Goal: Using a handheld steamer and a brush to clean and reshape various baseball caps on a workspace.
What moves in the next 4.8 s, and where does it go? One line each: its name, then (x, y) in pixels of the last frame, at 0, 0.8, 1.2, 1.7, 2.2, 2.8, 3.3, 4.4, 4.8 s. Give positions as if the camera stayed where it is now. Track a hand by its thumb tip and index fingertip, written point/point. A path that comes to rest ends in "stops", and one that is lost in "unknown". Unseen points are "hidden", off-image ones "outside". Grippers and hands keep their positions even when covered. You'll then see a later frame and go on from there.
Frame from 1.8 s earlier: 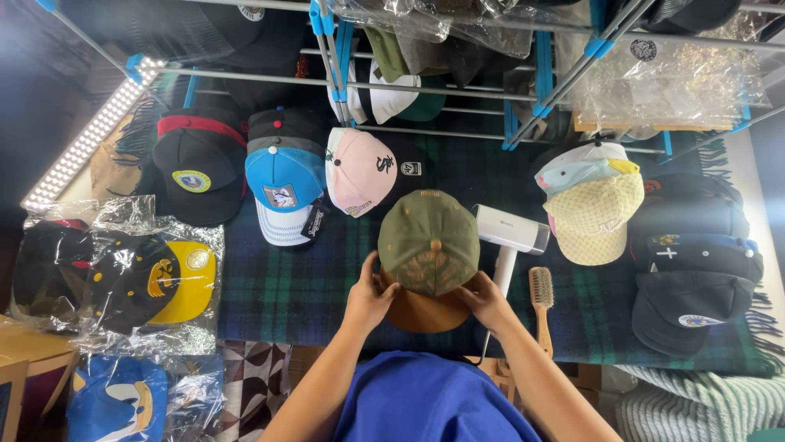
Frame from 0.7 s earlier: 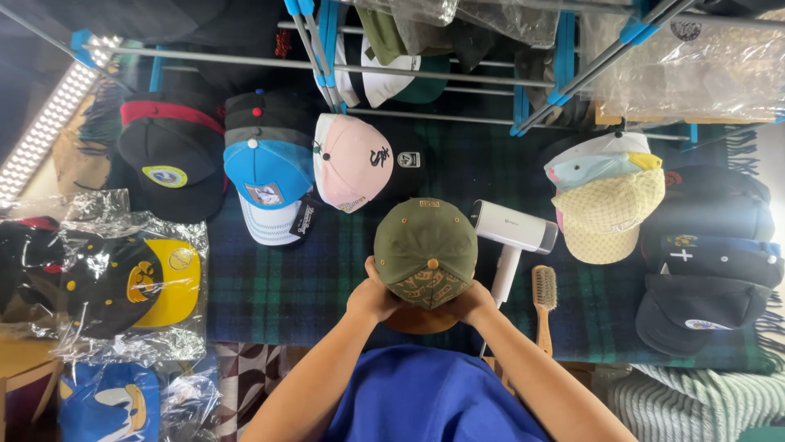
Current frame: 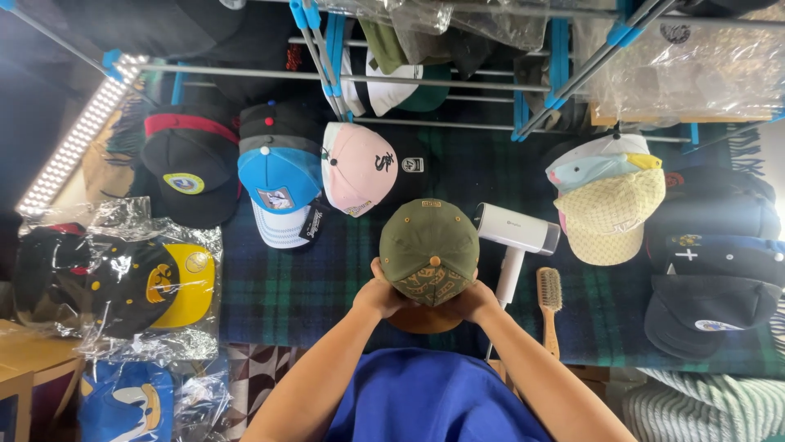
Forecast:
olive green cap with tan brim: (429, 260) (427, 262) (430, 264) (432, 273) (431, 268) (431, 263) (450, 261) (454, 279) (485, 320)
left hand: (387, 295)/(423, 293) (426, 308)/(383, 282) (408, 300)/(384, 277) (431, 220)/(429, 198) (393, 219)/(406, 206) (381, 267)/(389, 275) (374, 269)/(408, 275) (373, 296)/(357, 253) (401, 305)/(402, 310)
right hand: (426, 306)/(445, 271) (432, 300)/(466, 252) (465, 273)/(465, 255) (436, 225)/(440, 200) (469, 223)/(459, 218) (473, 265)/(466, 277) (490, 270)/(477, 274) (542, 281)/(550, 232) (584, 252)/(562, 250)

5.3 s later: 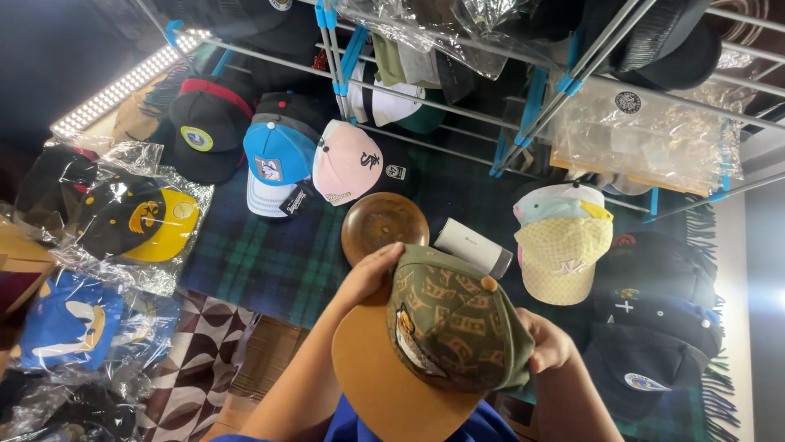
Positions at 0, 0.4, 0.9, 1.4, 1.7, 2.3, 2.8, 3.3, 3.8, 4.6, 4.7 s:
olive green cap with tan brim: (439, 338) (456, 365) (414, 308) (291, 232) (249, 236) (198, 166) (204, 149) (200, 147) stops
left hand: (405, 244)/(419, 249) (462, 290)/(473, 300) (343, 234)/(373, 236) (212, 184)/(266, 194) (186, 191)/(225, 207) (146, 170)/(167, 171) (196, 197)/(196, 196) (182, 179)/(173, 187) (258, 183)/(271, 180) (485, 336)/(489, 330) (483, 333)/(487, 328)
right hand: (531, 362)/(510, 372) (560, 305)/(503, 315) (482, 251)/(413, 237) (349, 203)/(330, 210) (311, 210)/(306, 214) (235, 195)/(245, 183) (221, 179)/(242, 180) (232, 182)/(248, 181) (281, 185)/(280, 182) (565, 327)/(561, 326) (568, 318)/(564, 320)

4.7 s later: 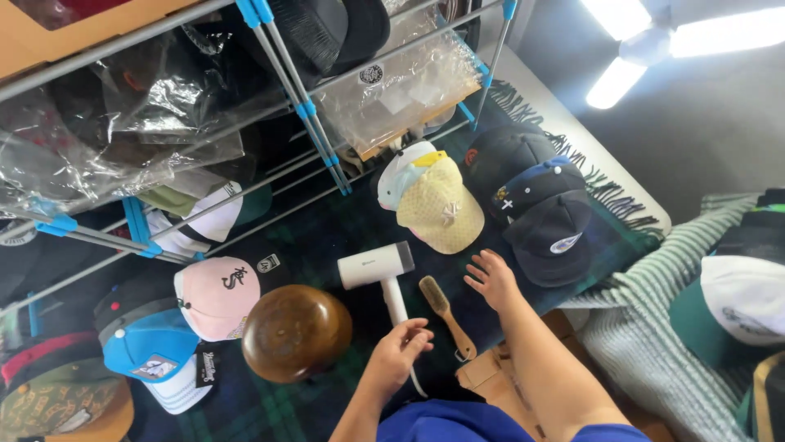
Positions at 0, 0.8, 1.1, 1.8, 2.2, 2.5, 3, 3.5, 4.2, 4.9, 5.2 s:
pale yellow checked cap: (439, 206) (425, 310) (415, 341) (314, 334) (323, 339) (321, 338) (321, 333) (321, 327) (295, 342) stops
wooden-handled brush: (446, 316) (446, 316) (446, 316) (446, 316) (446, 316) (446, 316) (446, 316) (446, 316) (446, 316) (447, 301) (429, 268)
left hand: (424, 334)/(427, 323) (391, 303)/(395, 295) (372, 306)/(374, 298) (234, 315)/(237, 309) (273, 287)/(275, 287) (277, 286)/(283, 286) (245, 355)/(252, 353) (319, 378)/(282, 371) (271, 312)/(258, 297) (272, 325)/(260, 305) (271, 328)/(259, 308)
right hand: (482, 250)/(486, 250) (459, 279)/(441, 281) (438, 299)/(420, 298) (361, 343)/(361, 333) (368, 373)/(367, 370) (358, 381)/(359, 379) (358, 348)/(373, 317) (334, 369)/(343, 328) (293, 303)/(282, 283) (455, 326)/(465, 308) (435, 295)/(438, 285)

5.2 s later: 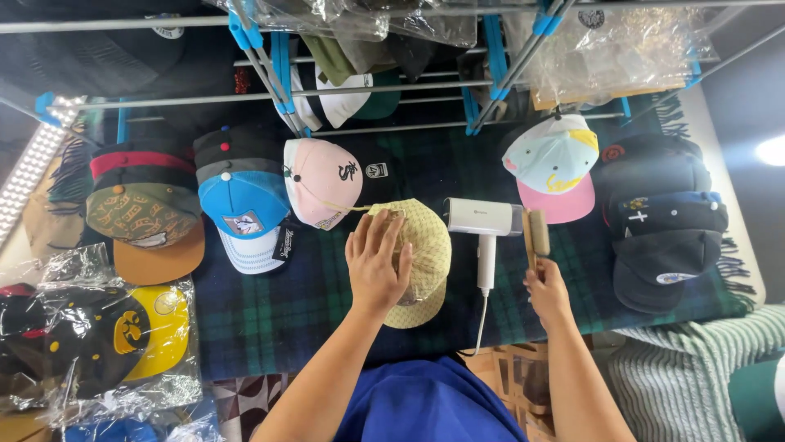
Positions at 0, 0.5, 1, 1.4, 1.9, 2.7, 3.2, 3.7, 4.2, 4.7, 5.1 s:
wooden-handled brush: (536, 246) (447, 202) (433, 227) (457, 226) (437, 200) (430, 220) (458, 295) (449, 273) (460, 273) (453, 279) (396, 319)
left hand: (408, 243)/(402, 218) (399, 243)/(390, 215) (398, 241)/(389, 215) (393, 242)/(385, 219) (384, 246)/(375, 224) (385, 253)/(371, 227) (373, 269)/(352, 250) (382, 260)/(356, 243) (373, 273)/(350, 259) (374, 276)/(363, 280) (355, 264)/(367, 276)
right hand: (528, 273)/(531, 264) (459, 227)/(462, 213) (452, 240)/(442, 225) (471, 240)/(462, 228) (450, 213)/(439, 199) (448, 243)/(441, 224) (463, 318)/(465, 302) (436, 311)/(454, 292) (452, 299)/(461, 287) (448, 305)/(461, 290) (398, 355)/(400, 337)

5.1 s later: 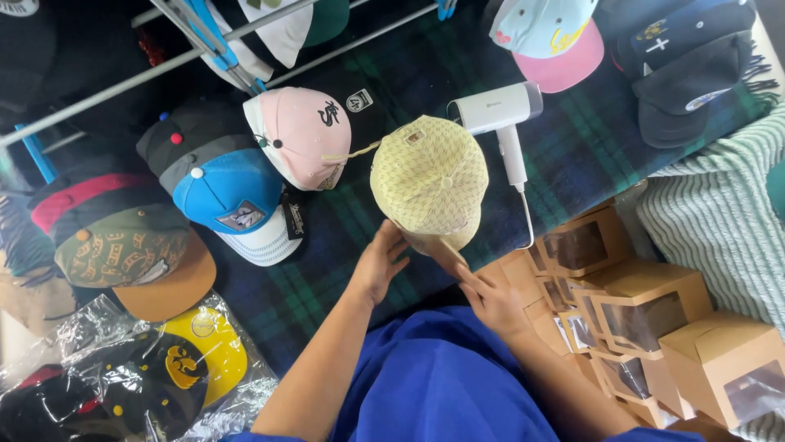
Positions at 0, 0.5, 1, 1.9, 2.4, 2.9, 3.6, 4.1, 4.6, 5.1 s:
wooden-handled brush: (444, 254) (530, 236) (470, 137) (412, 133) (381, 132) (452, 122) (434, 187) (504, 205) (494, 214) (414, 256)
left hand: (387, 216)/(398, 223) (368, 221)/(400, 232) (410, 238)/(415, 240) (436, 250)/(438, 251) (422, 252)/(426, 247) (421, 250)/(422, 244) (421, 246)/(418, 242) (414, 243)/(413, 238) (423, 247)/(420, 246) (408, 254)/(410, 244)
right hand: (458, 286)/(454, 269) (533, 269)/(533, 245) (490, 185)/(485, 164) (386, 239)/(393, 235) (386, 110)/(387, 105) (493, 142)/(485, 134) (470, 174)/(452, 174) (514, 233)/(512, 211) (490, 247)/(495, 224) (426, 279)/(414, 280)

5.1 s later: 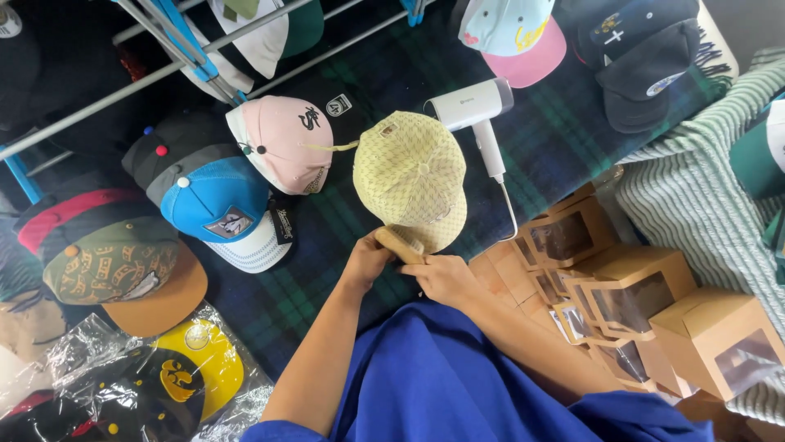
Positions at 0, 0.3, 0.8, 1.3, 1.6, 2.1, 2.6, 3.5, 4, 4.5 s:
pale yellow checked cap: (410, 179) (412, 179) (410, 178) (407, 182) (418, 171) (452, 148) (453, 148) (451, 150) (438, 151) (430, 174)
wooden-handled brush: (402, 247) (512, 224) (480, 132) (544, 152) (550, 142) stops
white handheld steamer: (475, 117) (475, 117) (475, 117) (475, 117) (484, 105) (514, 76) (520, 106) (415, 35) (462, 55) (419, 116)
left hand: (397, 247)/(398, 237) (403, 249)/(403, 238) (408, 235)/(406, 239) (403, 231)/(402, 232) (374, 204)/(366, 205) (433, 132)/(411, 123) (431, 135)/(411, 122) (425, 140)/(398, 126) (420, 138)/(395, 126) (451, 152)/(389, 126)
right hand: (416, 269)/(404, 270) (497, 253)/(495, 232) (489, 160)/(491, 124) (552, 141)/(559, 122) (488, 151)/(493, 120) (524, 132)/(514, 90) (520, 153)/(510, 129) (463, 70)/(432, 35) (489, 94)/(469, 71) (467, 203)/(436, 122)

